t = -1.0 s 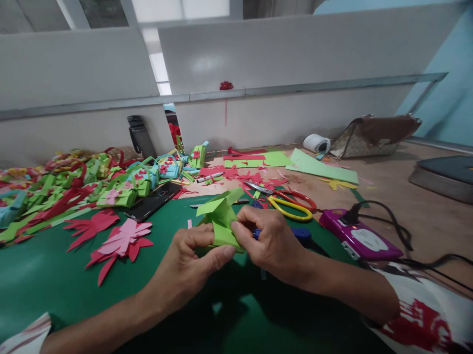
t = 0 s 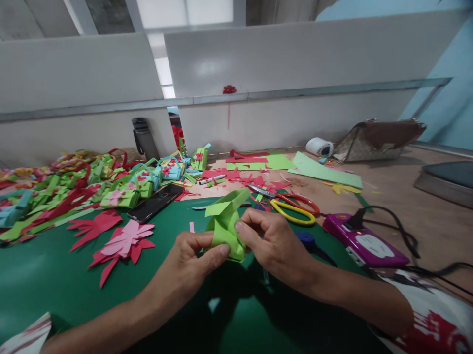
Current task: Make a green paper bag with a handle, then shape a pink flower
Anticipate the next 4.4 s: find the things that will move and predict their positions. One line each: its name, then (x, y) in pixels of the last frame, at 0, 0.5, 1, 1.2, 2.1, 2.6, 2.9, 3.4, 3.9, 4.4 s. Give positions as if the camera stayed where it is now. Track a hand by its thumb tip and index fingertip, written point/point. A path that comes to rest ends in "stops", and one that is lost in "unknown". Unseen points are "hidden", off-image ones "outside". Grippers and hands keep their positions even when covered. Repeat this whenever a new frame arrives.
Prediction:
left hand: (232, 248)/(235, 266) (235, 250)/(234, 268) (224, 246)/(226, 256) (224, 246)/(228, 254) (221, 247)/(228, 246) (218, 246)/(228, 249) (218, 246)/(226, 249) (210, 238)/(229, 243) (219, 237)/(227, 245) (223, 238)/(226, 247)
right hand: (237, 224)/(249, 240) (239, 226)/(249, 241) (239, 231)/(248, 242) (238, 237)/(235, 245) (234, 250)/(231, 255) (233, 247)/(237, 261) (238, 246)/(236, 260) (235, 239)/(235, 252) stops

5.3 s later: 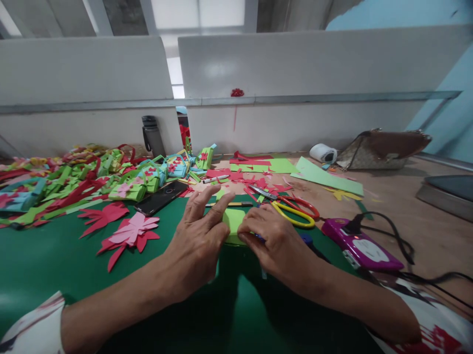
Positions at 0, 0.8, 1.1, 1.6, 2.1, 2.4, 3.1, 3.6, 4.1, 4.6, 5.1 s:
green paper bag with handle: (234, 225) (228, 227) (227, 224) (231, 226) (232, 220) (232, 221) (232, 221) (232, 221) (231, 223) (230, 215) (227, 212)
left hand: (217, 232)/(225, 241) (219, 230)/(223, 241) (217, 227)/(221, 239) (223, 233)/(228, 244) (232, 236)/(235, 244) (221, 237)/(226, 247) (215, 237)/(225, 245) (226, 238)/(233, 245) (218, 233)/(225, 243) (227, 226)/(235, 227) (222, 230)/(216, 219)
right hand: (242, 231)/(241, 242) (256, 235)/(248, 240) (246, 225)/(242, 229) (249, 235)/(247, 244) (254, 245)/(246, 247) (257, 241)/(247, 245) (262, 238)/(251, 243) (249, 236)/(243, 245) (258, 231)/(250, 235) (246, 226)/(242, 236) (247, 215)/(250, 226)

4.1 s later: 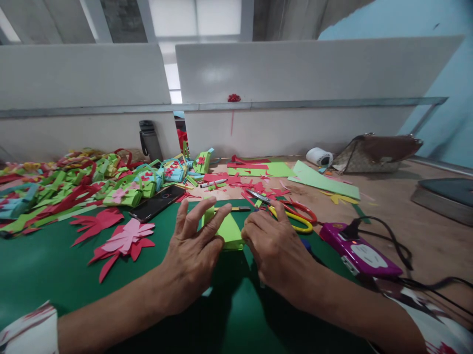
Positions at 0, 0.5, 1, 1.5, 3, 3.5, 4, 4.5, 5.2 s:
green paper bag with handle: (228, 229) (226, 222) (223, 218) (220, 221) (228, 228) (221, 224) (221, 231) (216, 228) (215, 222)
left hand: (214, 240)/(221, 250) (222, 234)/(230, 235) (218, 237)/(212, 226) (223, 240)/(225, 248) unknown
right hand: (255, 238)/(247, 241) (242, 232)/(239, 243) (243, 222)/(246, 233) (244, 217)/(237, 224) (241, 230)/(245, 239) (241, 220)/(240, 241) (238, 223)/(255, 241) (241, 241)/(237, 242) (244, 229)/(249, 237)

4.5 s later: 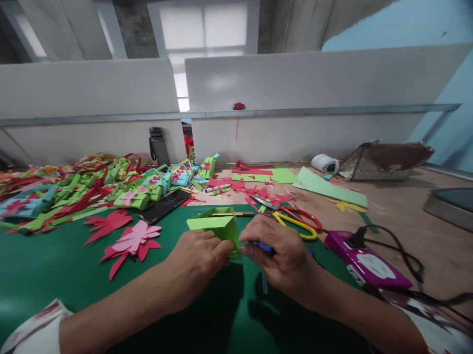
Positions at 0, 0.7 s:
left hand: (229, 257)/(223, 262) (190, 211)/(187, 202)
right hand: (244, 245)/(241, 246) (247, 233)/(252, 242)

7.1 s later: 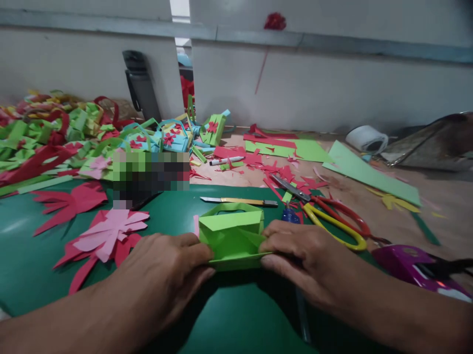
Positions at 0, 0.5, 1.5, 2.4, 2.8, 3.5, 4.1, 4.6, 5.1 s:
green paper bag with handle: (233, 241) (238, 232) (253, 255) (259, 263) (259, 257) (261, 265) (259, 269) (257, 265) (254, 268)
right hand: (265, 257)/(267, 273) (289, 252)/(278, 263) (302, 248)/(297, 224) (286, 247)/(280, 244) (286, 241)/(278, 241) (288, 244)/(274, 241) (285, 248)/(270, 246) (276, 249)/(270, 252) (276, 252)/(271, 258)

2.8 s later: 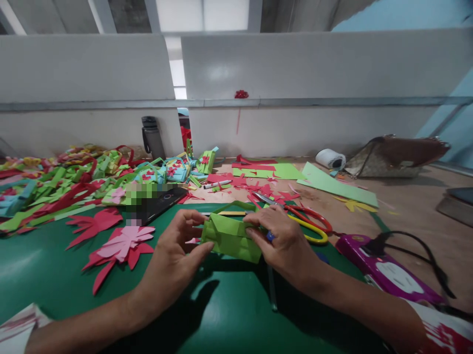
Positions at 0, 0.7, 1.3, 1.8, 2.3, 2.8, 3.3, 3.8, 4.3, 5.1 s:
green paper bag with handle: (231, 238) (233, 245) (232, 249) stops
left hand: (216, 241)/(207, 225) (212, 248)/(219, 246) (212, 251)/(212, 258) (211, 249)/(221, 249) (212, 249)/(214, 254) (212, 245)/(211, 254) (211, 247)/(213, 255) (221, 276)/(228, 258) (233, 284)/(241, 255) (237, 293)/(244, 263)
right hand: (250, 228)/(244, 228) (250, 228)/(241, 228) (248, 231)/(239, 232) (244, 234)/(241, 238) (243, 236)/(241, 241) (245, 241)/(239, 245) stops

